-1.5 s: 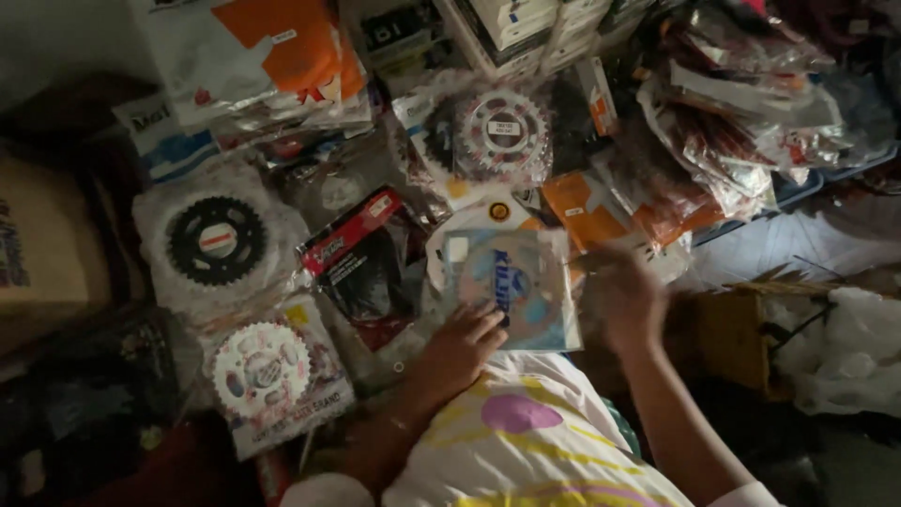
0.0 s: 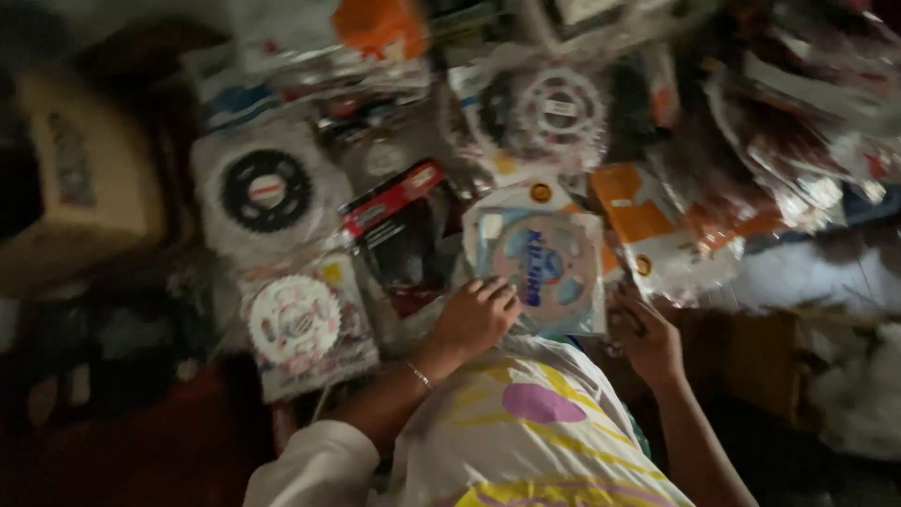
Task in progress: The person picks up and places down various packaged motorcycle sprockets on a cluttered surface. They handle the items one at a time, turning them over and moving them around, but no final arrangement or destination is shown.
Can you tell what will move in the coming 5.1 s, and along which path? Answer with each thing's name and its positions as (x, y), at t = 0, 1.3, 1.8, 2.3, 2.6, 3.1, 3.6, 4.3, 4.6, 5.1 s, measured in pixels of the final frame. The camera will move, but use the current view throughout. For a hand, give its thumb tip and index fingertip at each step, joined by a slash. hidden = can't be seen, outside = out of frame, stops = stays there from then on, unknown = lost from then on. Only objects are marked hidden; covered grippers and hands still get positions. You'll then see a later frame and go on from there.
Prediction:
blue Kujira sprocket packet: (538, 272) (269, 321) (288, 325) (288, 325) (288, 325) (288, 325) (288, 325) hidden hidden hidden
white and orange KC sprocket packet: (528, 200) (528, 200) (536, 244) (511, 255) (533, 243) (483, 258) (463, 265) (269, 336) (293, 320) (285, 327)
dark wiping rag: (622, 321) (591, 327) (502, 270) (532, 234) (560, 273) (547, 290) (525, 302) (549, 307) (546, 305) (563, 285)
left hand: (519, 298)/(514, 300) (239, 359)/(207, 365) (485, 276)/(461, 242) (480, 279)/(466, 273) (487, 282)/(478, 275) (434, 301)/(428, 294) (448, 298)/(420, 291) (231, 352)/(222, 349) (245, 330)/(248, 334) (241, 328)/(216, 317)
right hand: (612, 320)/(614, 298) (609, 317)/(596, 292) (511, 276)/(494, 261) (507, 241)/(515, 209) (543, 284)/(535, 261) (540, 300)/(533, 280) (523, 321)/(514, 300) (545, 316)/(534, 286) (545, 313)/(534, 287) (561, 293)/(559, 260)

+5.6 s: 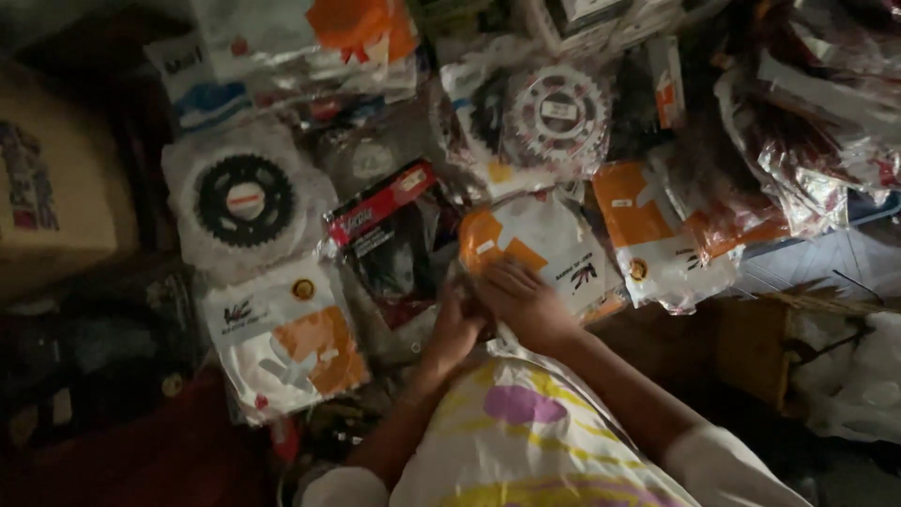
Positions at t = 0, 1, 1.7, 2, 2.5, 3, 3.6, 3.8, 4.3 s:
white and orange KC sprocket packet: (538, 256) (473, 273) (535, 253) (542, 255) (540, 258) (513, 275) (464, 272) (422, 291) (304, 335)
dark wiping rag: (496, 286) (618, 318) (549, 269) (512, 245) (566, 300) (568, 325) (524, 316) (510, 313) (478, 307)
left hand: (488, 318)/(470, 280) (467, 265)/(467, 273) (536, 327)/(546, 321) (525, 342)/(535, 331) (484, 328)/(476, 301) (540, 349)/(555, 338) (370, 365)/(352, 345) (360, 370)/(353, 374) (251, 411)/(220, 399)
right hand: (494, 292)/(481, 274) (613, 320)/(620, 291) (544, 284)/(531, 262) (507, 247)/(511, 221) (544, 355)/(560, 302) (537, 337)/(544, 297) (487, 310)/(480, 293) (433, 335)/(436, 320) (470, 300)/(473, 292)

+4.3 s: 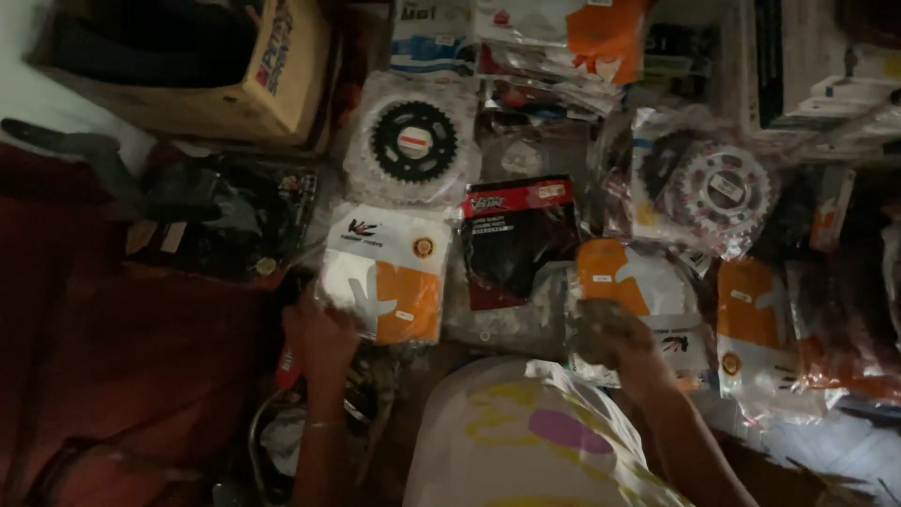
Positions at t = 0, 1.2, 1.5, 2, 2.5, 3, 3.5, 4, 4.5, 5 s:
white and orange KC sprocket packet: (384, 275) (364, 271) (364, 271) (364, 271) (364, 271) (364, 271) (364, 271) hidden hidden hidden
white and orange KC sprocket packet: (641, 310) (636, 319) (652, 321) (638, 323) (659, 368) (613, 350) (443, 288) (383, 282) (405, 277) (410, 281)
dark wiping rag: (597, 335) (699, 338) (647, 312) (645, 421) (648, 448) (651, 429) (605, 329) (699, 330) (635, 331) (646, 298)
left hand: (347, 314)/(328, 289) (605, 304)/(590, 290) (597, 302)/(588, 289) (595, 301)/(569, 311) (661, 418)/(648, 431) (549, 312)/(573, 303) (382, 315)/(377, 313) (342, 323)/(320, 309) (426, 286)/(417, 250) (552, 330)/(560, 315)
right hand: (593, 325)/(597, 319) (686, 333)/(693, 313) (635, 319)/(632, 309) (645, 402)/(644, 401) (665, 425)/(660, 411) (652, 394)/(654, 391) (606, 307)/(601, 297) (742, 308)/(742, 302) (616, 332)/(617, 319) (632, 303)/(638, 277)

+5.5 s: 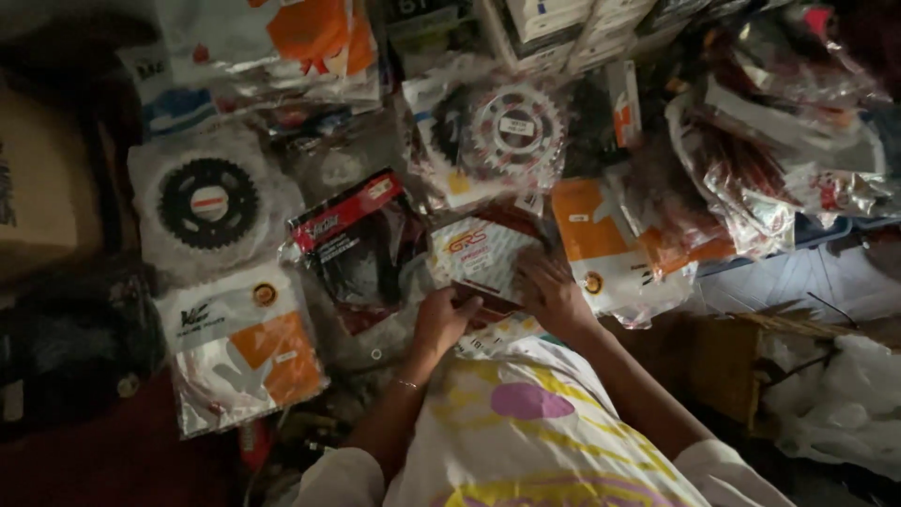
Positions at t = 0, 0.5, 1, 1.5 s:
white and maroon GRS sprocket packet: (486, 265) (403, 290) (267, 348) (204, 365)
left hand: (482, 302)/(471, 305) (377, 323)/(368, 304) (249, 410)/(243, 385) (176, 392)/(155, 390)
right hand: (527, 291)/(518, 262) (521, 300)/(523, 274) (513, 297)/(514, 273) (504, 311)/(505, 269)

